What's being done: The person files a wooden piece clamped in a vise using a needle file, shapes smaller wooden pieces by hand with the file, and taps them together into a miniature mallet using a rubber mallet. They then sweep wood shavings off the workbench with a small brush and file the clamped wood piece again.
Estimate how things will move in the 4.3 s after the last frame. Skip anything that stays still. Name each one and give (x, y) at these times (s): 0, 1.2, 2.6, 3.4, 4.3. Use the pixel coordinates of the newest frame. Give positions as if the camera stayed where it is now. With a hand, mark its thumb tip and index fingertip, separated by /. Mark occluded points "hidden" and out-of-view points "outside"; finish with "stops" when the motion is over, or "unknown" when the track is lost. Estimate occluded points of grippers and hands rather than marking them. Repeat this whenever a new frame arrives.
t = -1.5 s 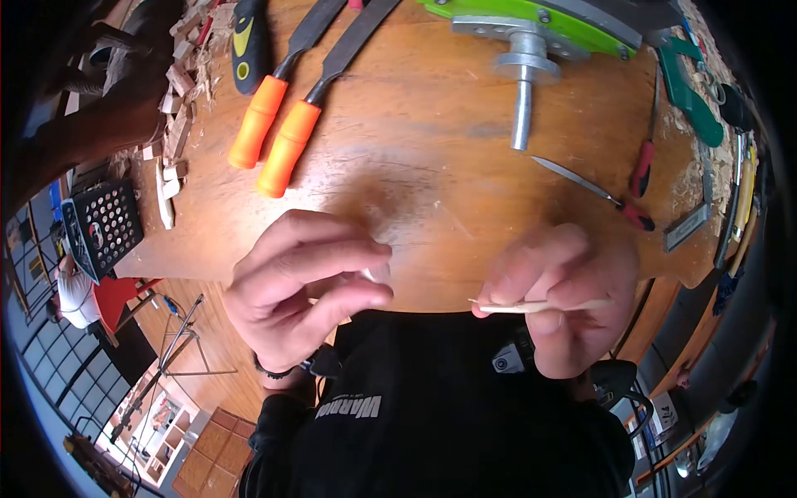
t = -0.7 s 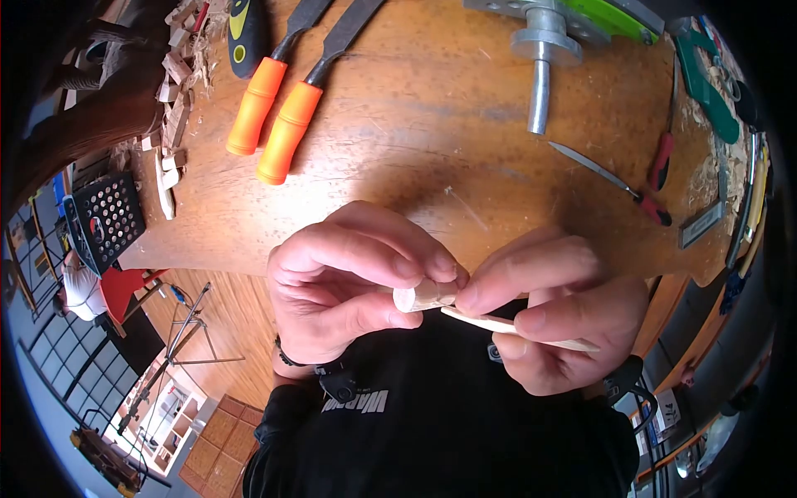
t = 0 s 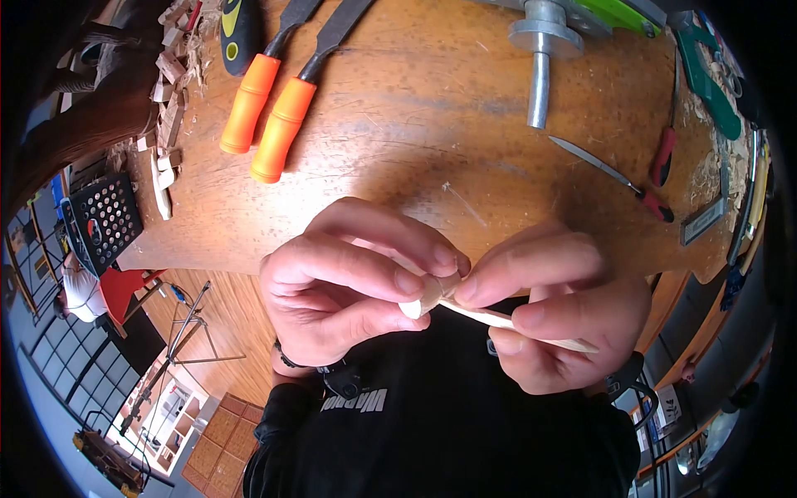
small wooden cylinder (miniature mallet head): (423, 296) (429, 311) (439, 286) hidden (462, 230)
thin wooden stick (miniature mallet handle): (511, 324) (489, 307) (458, 286) hidden hidden
left hand: (428, 334)/(393, 294) (447, 318)/(416, 314) (445, 313)/(449, 254) (443, 256)/(423, 223) (435, 242)/(444, 220)
right hand: (484, 339)/(507, 324) (462, 325)/(481, 283) (454, 290)/(464, 274) (462, 288)/(463, 253) (753, 218)/(751, 223)

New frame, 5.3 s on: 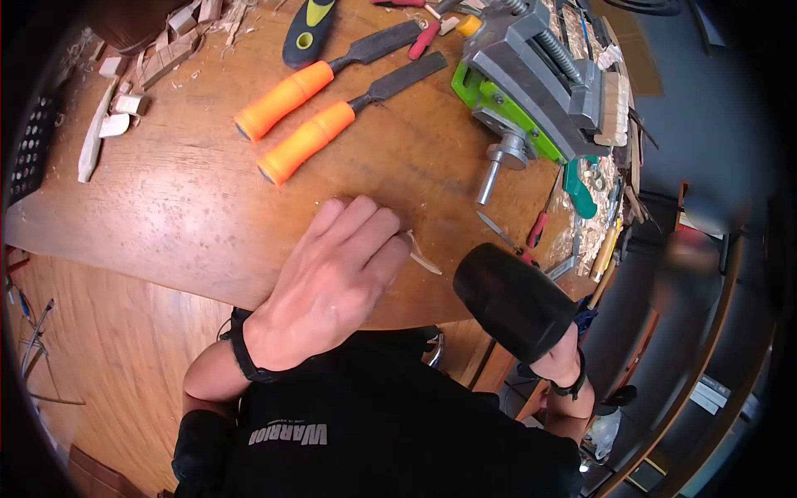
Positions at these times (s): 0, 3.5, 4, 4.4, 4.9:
black rubber mallet: (514, 303) hidden hidden hidden (486, 330)

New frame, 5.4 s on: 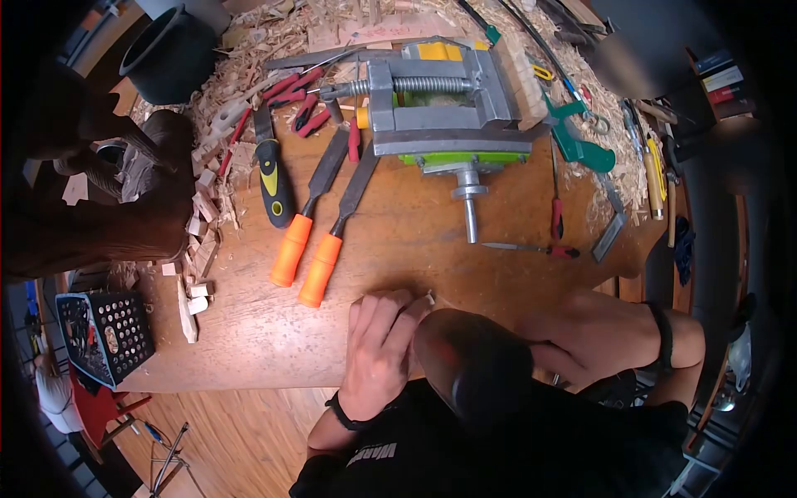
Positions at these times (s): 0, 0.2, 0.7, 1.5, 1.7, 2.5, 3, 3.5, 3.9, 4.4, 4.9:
small wooden cylinder (miniature mallet head): (430, 298) (429, 297) (431, 299) hidden hidden (449, 46) (474, 31) (499, 17) (518, 8) (533, 21) outside
thin wooden stick (miniature mallet handle): hidden hidden hidden hidden (374, 235) (493, 78) (571, 68) (582, 94) (601, 95) (584, 84) (579, 79)
black rubber mallet: (473, 365) (479, 370) (611, 239) (630, 138) (629, 138) (692, 80) stops
left hand: (419, 326)/(426, 300) (418, 326)/(428, 300) (423, 318)/(425, 302) (325, 323)/(339, 309) (346, 238)/(370, 197) (476, 79)/(473, 14) (531, 58)/outside (488, 21)/outside (526, 54)/(589, 15) (517, 61)/(561, 12) outside
right hand: (519, 368)/(528, 351) (522, 370)/(528, 352) (626, 256)/(625, 251) (638, 160)/(644, 170) (636, 162)/(640, 166) (519, 117)/(523, 46) (541, 80)/(553, 26) (542, 99)/(555, 41) (555, 99)/(569, 33) (567, 101)/(574, 55) (558, 85)/(562, 46)

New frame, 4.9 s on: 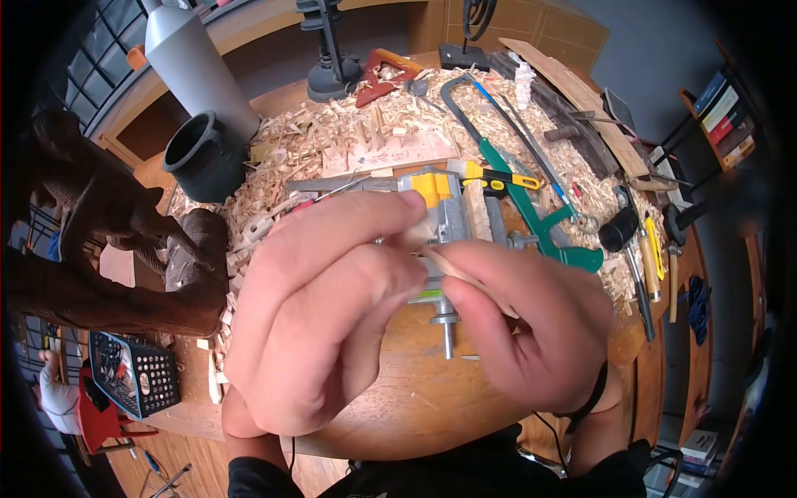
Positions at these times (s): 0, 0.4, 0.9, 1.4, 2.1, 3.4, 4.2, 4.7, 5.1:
small wooden cylinder (miniature mallet head): (413, 234) (420, 232) (405, 249) (422, 231) (407, 278) (418, 276) (552, 98) (421, 100) (402, 111)
thin wooden stick (miniature mallet handle): (471, 281) (478, 287) (453, 292) (480, 275) (450, 293) (430, 296) hidden hidden hidden
left hand: (379, 273)/(392, 267) (393, 280)/(393, 240) (384, 286)/(408, 283) (370, 280)/(348, 206) (421, 316)/(377, 228) (414, 314)/(383, 232) (240, 205)/(225, 209) (203, 205)/(190, 210) (217, 229)/(203, 223)
right hand: (456, 286)/(453, 260) (462, 290)/(456, 262) (460, 298)/(450, 273) (468, 282)/(462, 253) (463, 304)/(461, 284) (448, 294)/(432, 248) (552, 115)/(539, 93) (427, 103)/(429, 99) (407, 113)/(412, 109)

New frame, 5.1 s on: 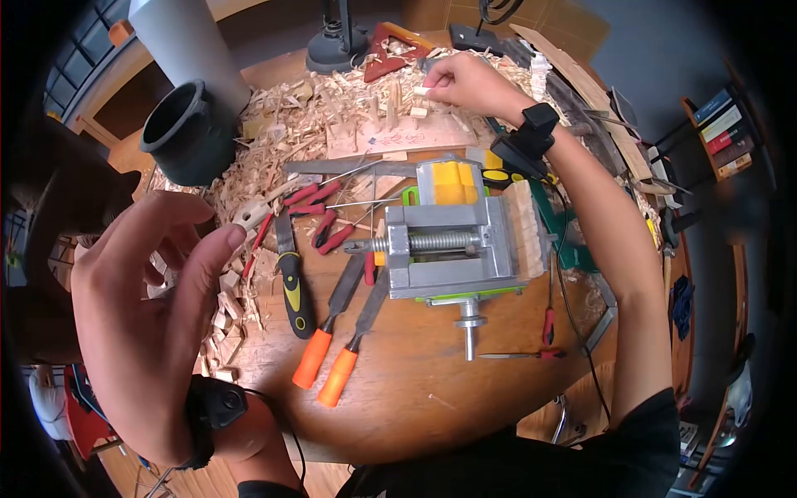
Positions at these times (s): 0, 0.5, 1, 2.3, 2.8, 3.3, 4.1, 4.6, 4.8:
left hand: (222, 237)/(199, 228) (199, 234)/(178, 235) (201, 234)/(177, 235) (125, 266)/(125, 273) (136, 273)/(129, 265) (65, 232)/(64, 222) (248, 199)/(239, 176) (259, 203)/(257, 189) (239, 178)/(241, 170)
right hand: (428, 94)/(432, 89) (424, 90)/(429, 88) (428, 93)/(432, 91) (450, 446)/(476, 436) (431, 395)/(446, 381) (525, 365)/(551, 348) (487, 394)/(505, 396) (467, 407)/(477, 398) (468, 406)/(478, 398)

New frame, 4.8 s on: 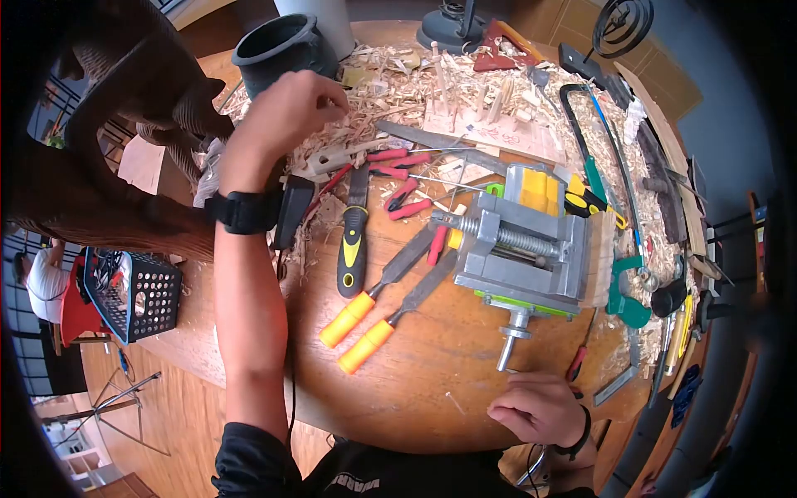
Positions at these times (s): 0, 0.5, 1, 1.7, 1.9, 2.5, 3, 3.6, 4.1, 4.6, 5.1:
tapered carved wooden stick: hidden (343, 91) (333, 85) outside outside outside outside (474, 21) outside (576, 99) (547, 127)
left hand: (332, 118)/(335, 111) (331, 88)/(332, 80) (321, 80)/(329, 69) outside outside (280, 9)/outside (278, 14)/outside (318, 41)/outside (299, 0)/outside (337, 153)/(334, 126) (343, 192)/(333, 142)
right hand: (487, 415)/(498, 410) (488, 411)/(500, 405) (488, 410)/(500, 404) (492, 409)/(504, 402) (495, 404)/(505, 404) (496, 405)/(506, 401) (498, 406)/(508, 402) (640, 212)/(653, 100) (621, 40)/(606, 3) (599, 94)/(600, 89) (565, 114)/(566, 111)

